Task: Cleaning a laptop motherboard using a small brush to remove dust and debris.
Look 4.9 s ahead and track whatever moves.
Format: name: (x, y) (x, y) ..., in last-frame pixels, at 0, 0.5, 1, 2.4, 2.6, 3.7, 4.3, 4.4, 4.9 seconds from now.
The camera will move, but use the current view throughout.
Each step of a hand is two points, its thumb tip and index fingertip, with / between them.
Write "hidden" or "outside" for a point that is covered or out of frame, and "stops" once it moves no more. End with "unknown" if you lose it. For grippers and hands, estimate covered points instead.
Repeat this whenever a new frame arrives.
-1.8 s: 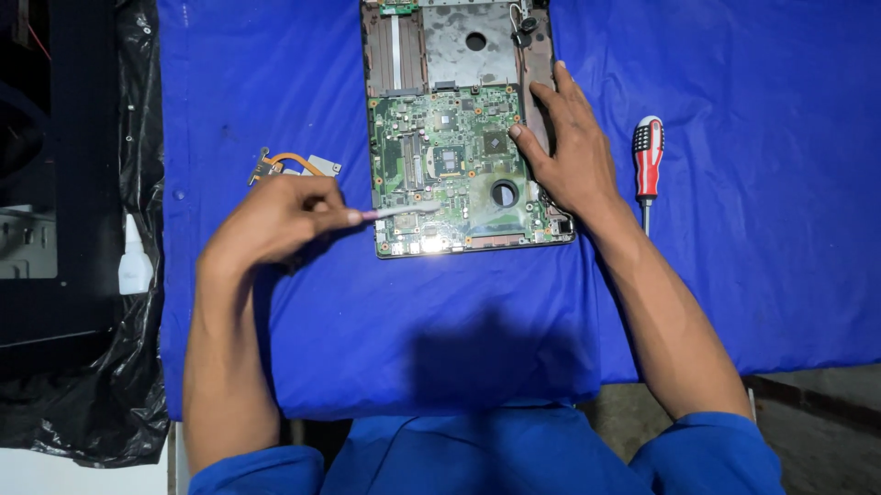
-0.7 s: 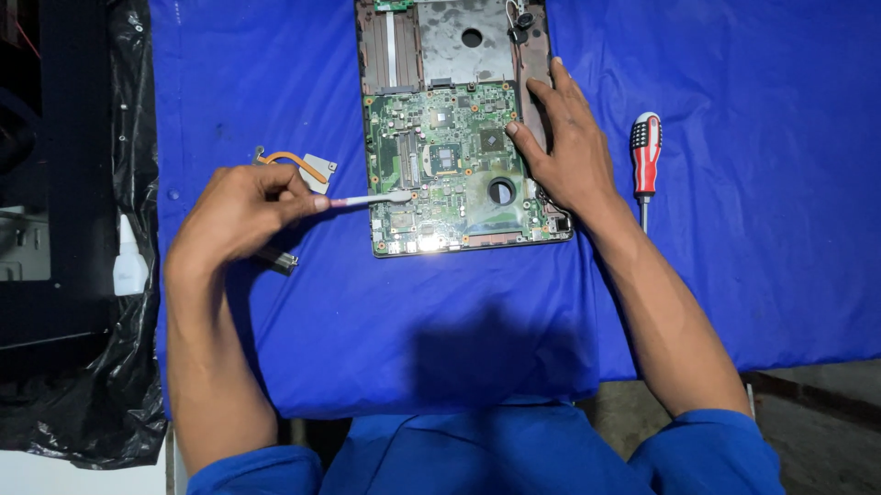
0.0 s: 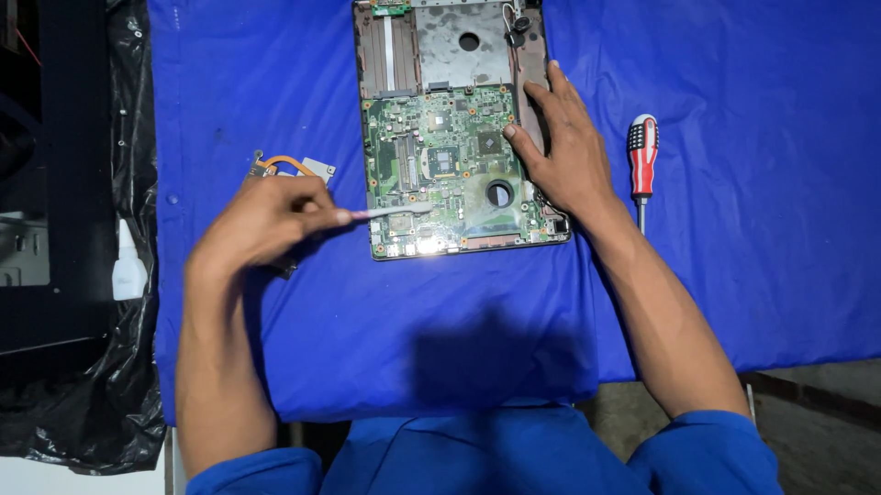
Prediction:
white and pink toothbrush: (365, 214) (351, 210) (340, 201) (365, 210) (343, 200) (349, 209) (320, 182) (337, 197) (338, 155)
left hand: (349, 220)/(328, 231) (334, 213)/(316, 223) (326, 203)/(307, 215) (351, 216)/(337, 226) (334, 204)/(317, 214) (335, 213)/(314, 224) (305, 187)/(288, 193) (325, 202)/(304, 214) (327, 166)/(313, 179)

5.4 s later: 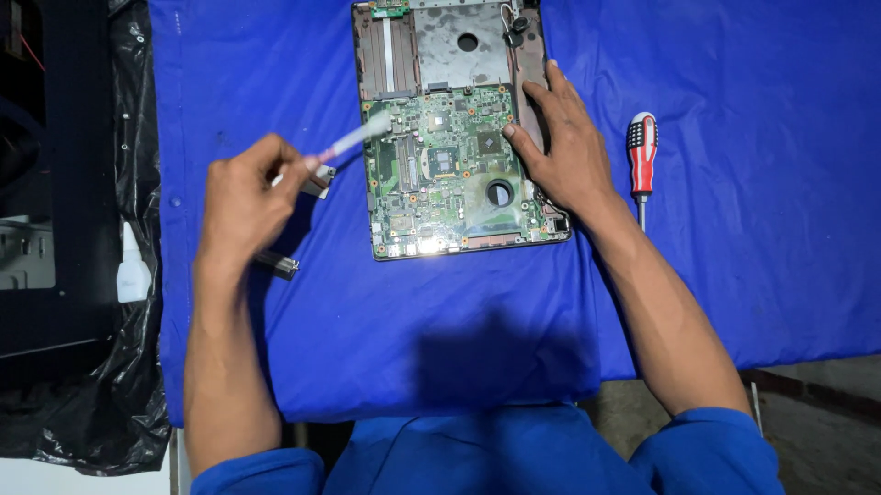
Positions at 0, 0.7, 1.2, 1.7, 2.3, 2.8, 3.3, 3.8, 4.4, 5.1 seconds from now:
white and pink toothbrush: (329, 154) (389, 186) (467, 153) (470, 153) (480, 158) (477, 171) (488, 162) (482, 165) (477, 177) (480, 174)
left hand: (313, 162)/(300, 177) (416, 193)/(408, 186) (384, 172)/(384, 154) stops
right hand: (510, 128)/(524, 84) (434, 209)/(433, 177) (488, 142)/(511, 144) (492, 144)/(514, 153) (520, 132)/(535, 155) (514, 142)/(533, 161) (513, 137)/(538, 148) (516, 136)/(537, 155) (507, 138)/(530, 172) (505, 143)/(537, 164)

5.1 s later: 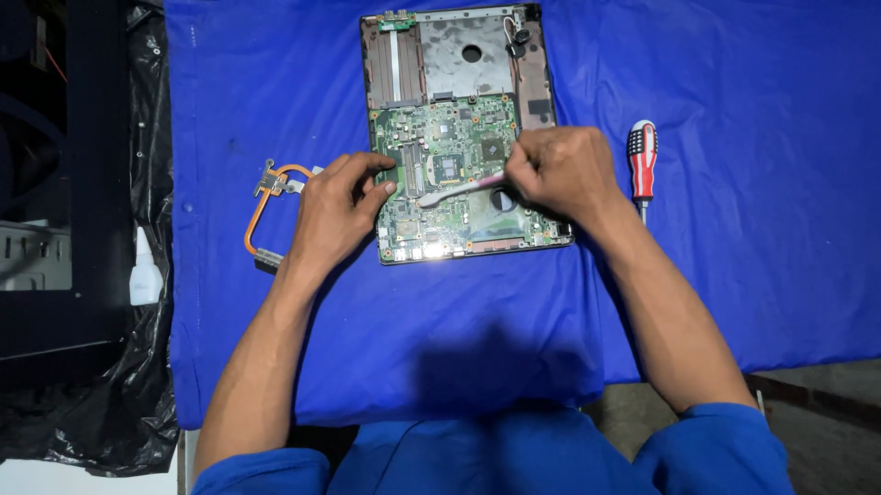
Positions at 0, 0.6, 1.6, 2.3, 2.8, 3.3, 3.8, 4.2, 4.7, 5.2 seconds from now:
white and pink toothbrush: (485, 182) (496, 185) (509, 165) (503, 192) (520, 178) (502, 193) (483, 204) (462, 211) (472, 203) (456, 198)
right hand: (509, 151)/(541, 173) (517, 151)/(546, 167) (532, 130)/(552, 145) (522, 155)/(546, 169) (538, 137)/(567, 154) (520, 150)/(548, 167) (501, 160)/(532, 181) (476, 176)/(508, 192) (491, 172)/(519, 194) (478, 168)/(508, 191)

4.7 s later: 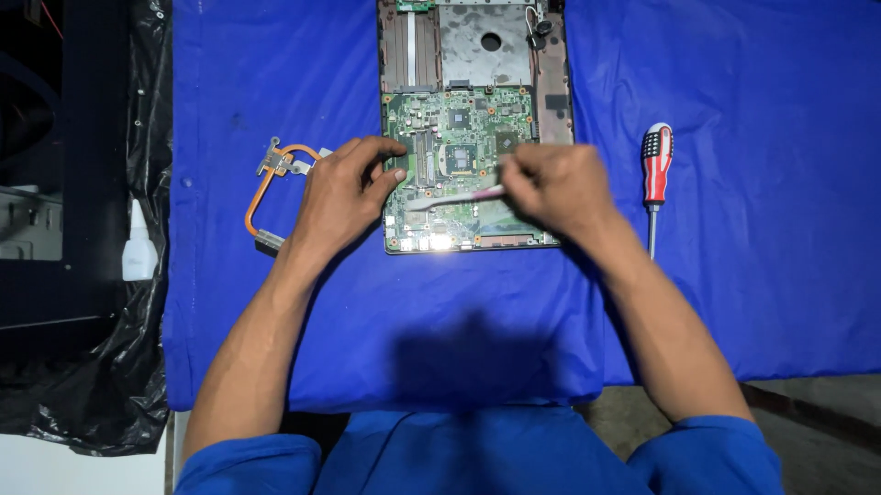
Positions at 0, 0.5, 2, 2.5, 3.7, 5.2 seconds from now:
white and pink toothbrush: (480, 194) (465, 188) (522, 154) (515, 166) (517, 186) (604, 118)
right hand: (502, 163)/(529, 187) (489, 158)/(518, 183) (547, 114)/(571, 130) (532, 132)/(553, 141) (531, 140)/(534, 142) (636, 80)/(658, 116)

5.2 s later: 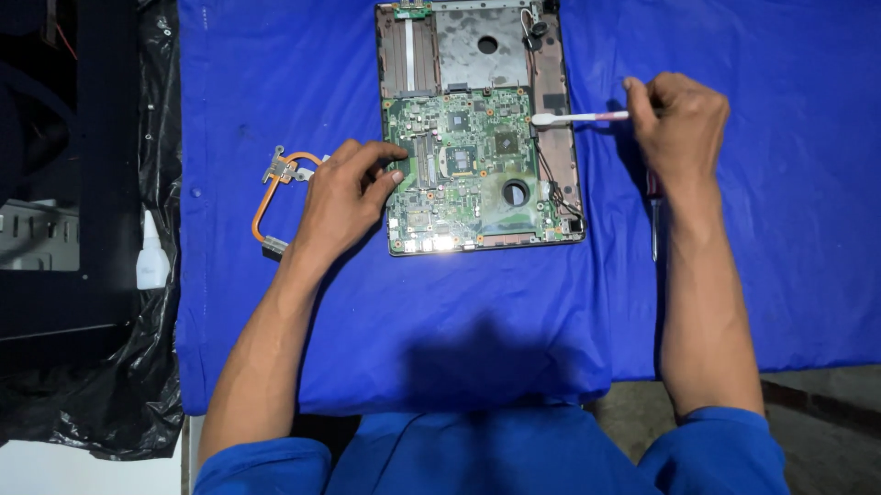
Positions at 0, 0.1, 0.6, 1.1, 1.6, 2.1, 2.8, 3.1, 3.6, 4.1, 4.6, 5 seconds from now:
white and pink toothbrush: (602, 117) (604, 118) (588, 114) (554, 129) (560, 116) (545, 124) (570, 102) (579, 105) (571, 102) (578, 108) (573, 102) (570, 114)
right hand: (632, 78)/(655, 113) (635, 77)/(660, 119) (622, 78)/(645, 114) (572, 107)/(601, 131) (577, 90)/(606, 111) (547, 121)/(573, 120) (583, 93)/(605, 104) (588, 98)/(612, 107) (581, 96)/(600, 102) (589, 102)/(608, 107) (585, 98)/(605, 104) (582, 109)/(599, 115)

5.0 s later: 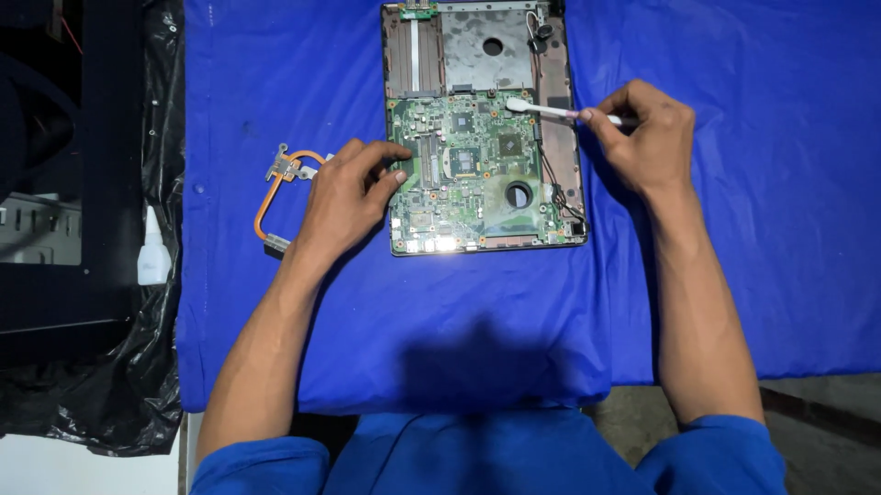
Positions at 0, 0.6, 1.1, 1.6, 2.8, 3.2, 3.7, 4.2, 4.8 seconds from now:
white and pink toothbrush: (574, 114) (534, 114) (517, 135) (522, 128) (557, 117) (554, 125) (562, 116) (548, 129) (544, 134)
right hand: (585, 109)/(602, 115) (551, 120)/(554, 103) (526, 160)/(524, 154) (533, 141)/(536, 142) (558, 107)/(577, 113) (552, 114)/(575, 119) (561, 107)/(582, 111) (545, 124)/(571, 123) (544, 132)/(563, 125)

